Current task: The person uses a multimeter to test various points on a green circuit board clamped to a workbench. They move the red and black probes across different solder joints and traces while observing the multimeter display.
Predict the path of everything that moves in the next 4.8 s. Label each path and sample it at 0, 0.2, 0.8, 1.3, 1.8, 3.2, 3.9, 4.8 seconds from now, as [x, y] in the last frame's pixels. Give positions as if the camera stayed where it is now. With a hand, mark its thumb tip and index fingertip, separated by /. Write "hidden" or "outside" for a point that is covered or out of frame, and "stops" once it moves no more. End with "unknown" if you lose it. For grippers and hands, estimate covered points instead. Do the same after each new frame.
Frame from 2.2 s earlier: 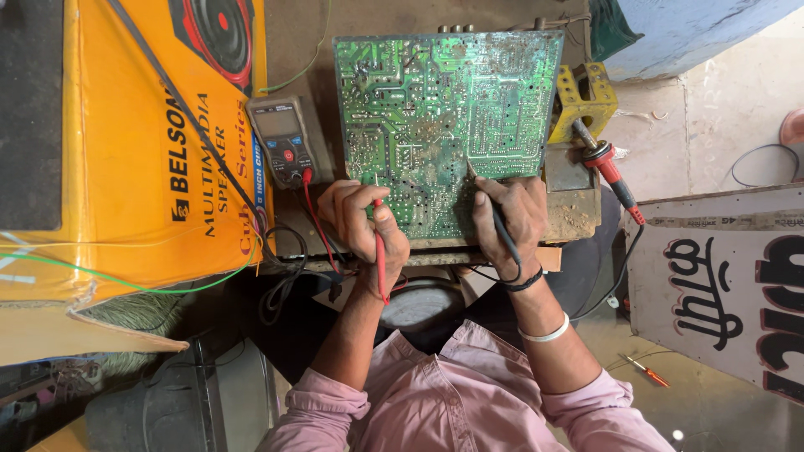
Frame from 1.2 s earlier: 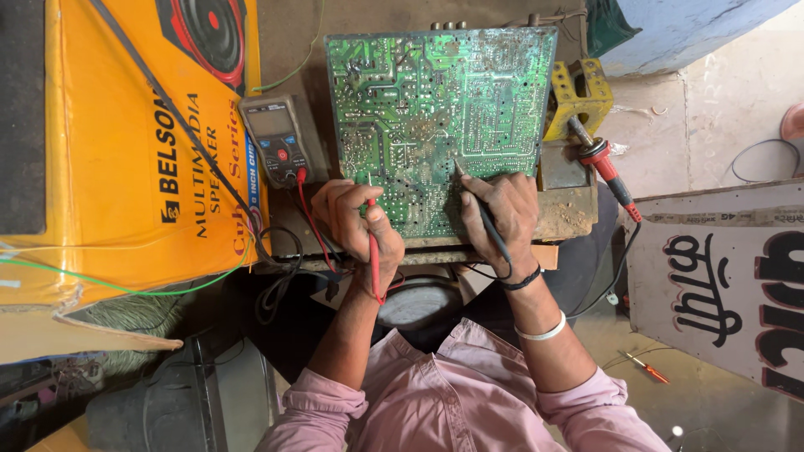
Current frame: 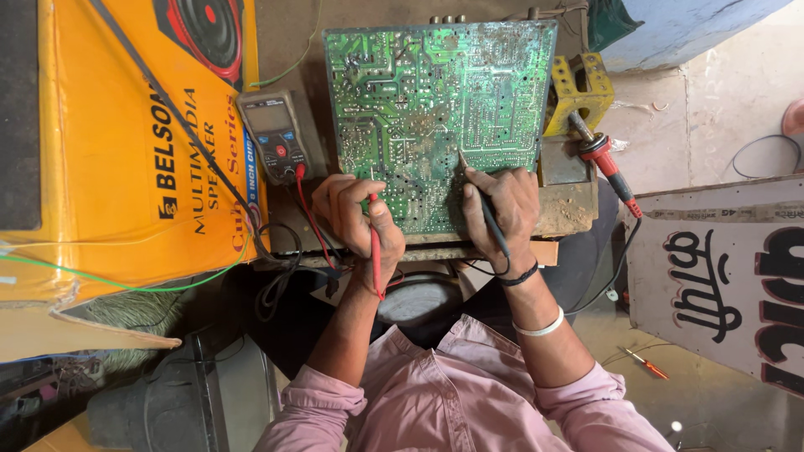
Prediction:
black multimeter probe: [485, 207] [507, 209] [507, 206] [499, 200] [492, 202] [491, 199] [493, 196] [515, 224]
right hand: [468, 185]/[471, 172] [486, 185]/[489, 162] [486, 176]/[495, 156] [476, 168]/[483, 167] [470, 171]/[472, 167] [466, 168]/[470, 164] [470, 167]/[474, 163] [492, 194]/[500, 185]

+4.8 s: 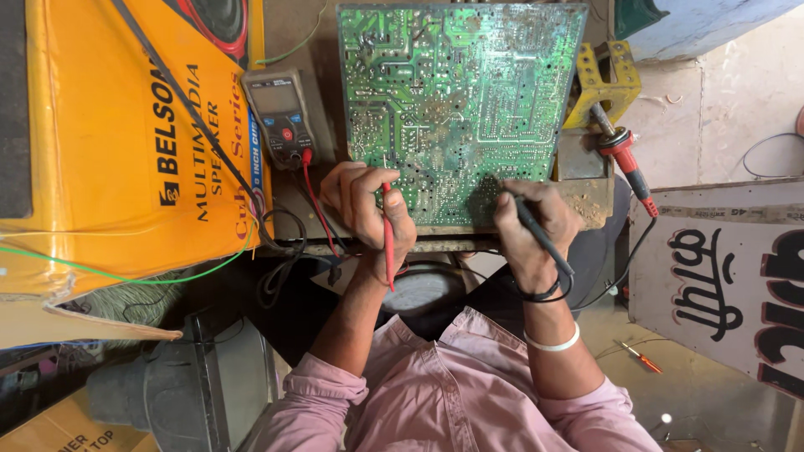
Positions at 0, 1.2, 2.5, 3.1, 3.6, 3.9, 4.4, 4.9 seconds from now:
black multimeter probe: [529, 222] [516, 203] [487, 209] [480, 217] [488, 216] [488, 215] [503, 206] [503, 194]
right hand: [506, 190]/[515, 181] [493, 173]/[499, 169] [464, 176]/[473, 177] [460, 181]/[467, 181] [462, 182]/[465, 179] [465, 182]/[469, 180] [474, 180]/[475, 172] [470, 173]/[477, 164]

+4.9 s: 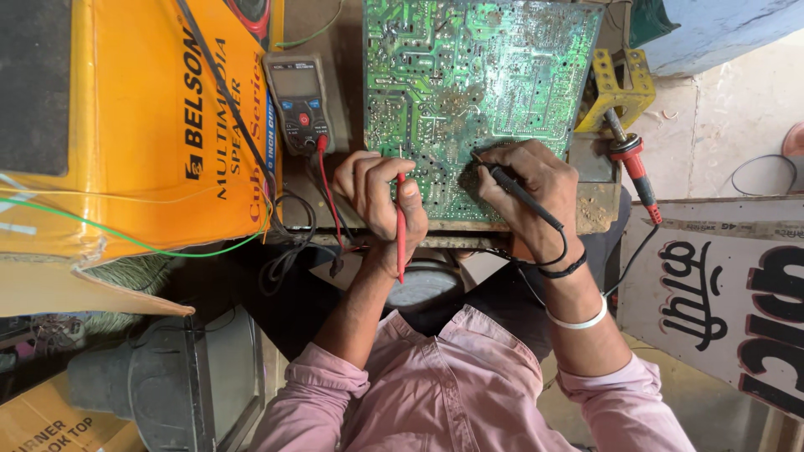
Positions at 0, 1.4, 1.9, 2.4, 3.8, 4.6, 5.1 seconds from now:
red multimeter probe: [401, 217] [426, 226] [428, 227] [431, 225] [422, 222] stops
left hand: [411, 178]/[409, 163] [452, 185]/[449, 156] [456, 188]/[452, 175] [452, 184]/[452, 177] [430, 174]/[431, 161] stops
right hand: [485, 169]/[493, 160] [476, 195]/[494, 181] [476, 199]/[479, 184] [479, 196]/[489, 177] [489, 166]/[493, 151] [491, 175]/[495, 167] [512, 190]/[509, 146]

